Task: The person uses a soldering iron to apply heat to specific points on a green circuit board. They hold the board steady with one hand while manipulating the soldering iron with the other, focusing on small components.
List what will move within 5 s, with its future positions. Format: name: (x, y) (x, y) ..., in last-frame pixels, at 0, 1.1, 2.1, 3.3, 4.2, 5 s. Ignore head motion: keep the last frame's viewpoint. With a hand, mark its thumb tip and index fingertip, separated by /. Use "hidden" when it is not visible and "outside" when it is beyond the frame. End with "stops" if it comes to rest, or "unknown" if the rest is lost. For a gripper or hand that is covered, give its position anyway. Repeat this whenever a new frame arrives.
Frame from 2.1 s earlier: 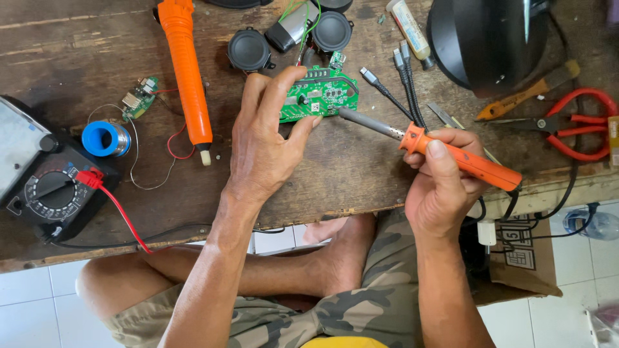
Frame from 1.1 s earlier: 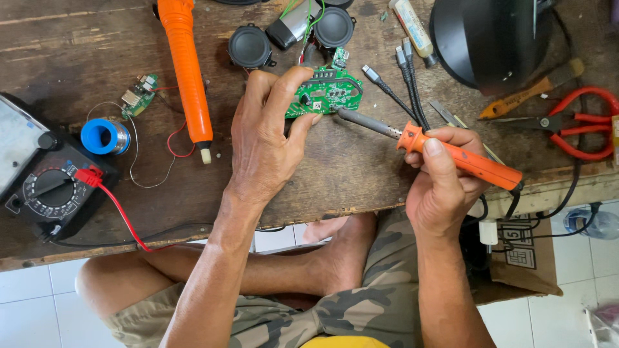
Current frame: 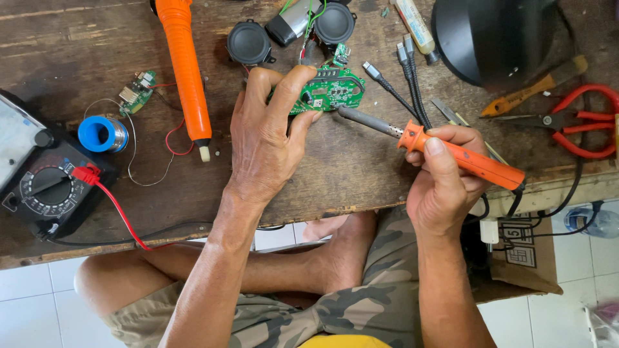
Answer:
right hand: (436, 143)/(436, 139) (436, 143)/(436, 138) (437, 142)/(436, 139) (436, 143)/(436, 138) (444, 144)/(444, 139) (449, 142)/(447, 139)

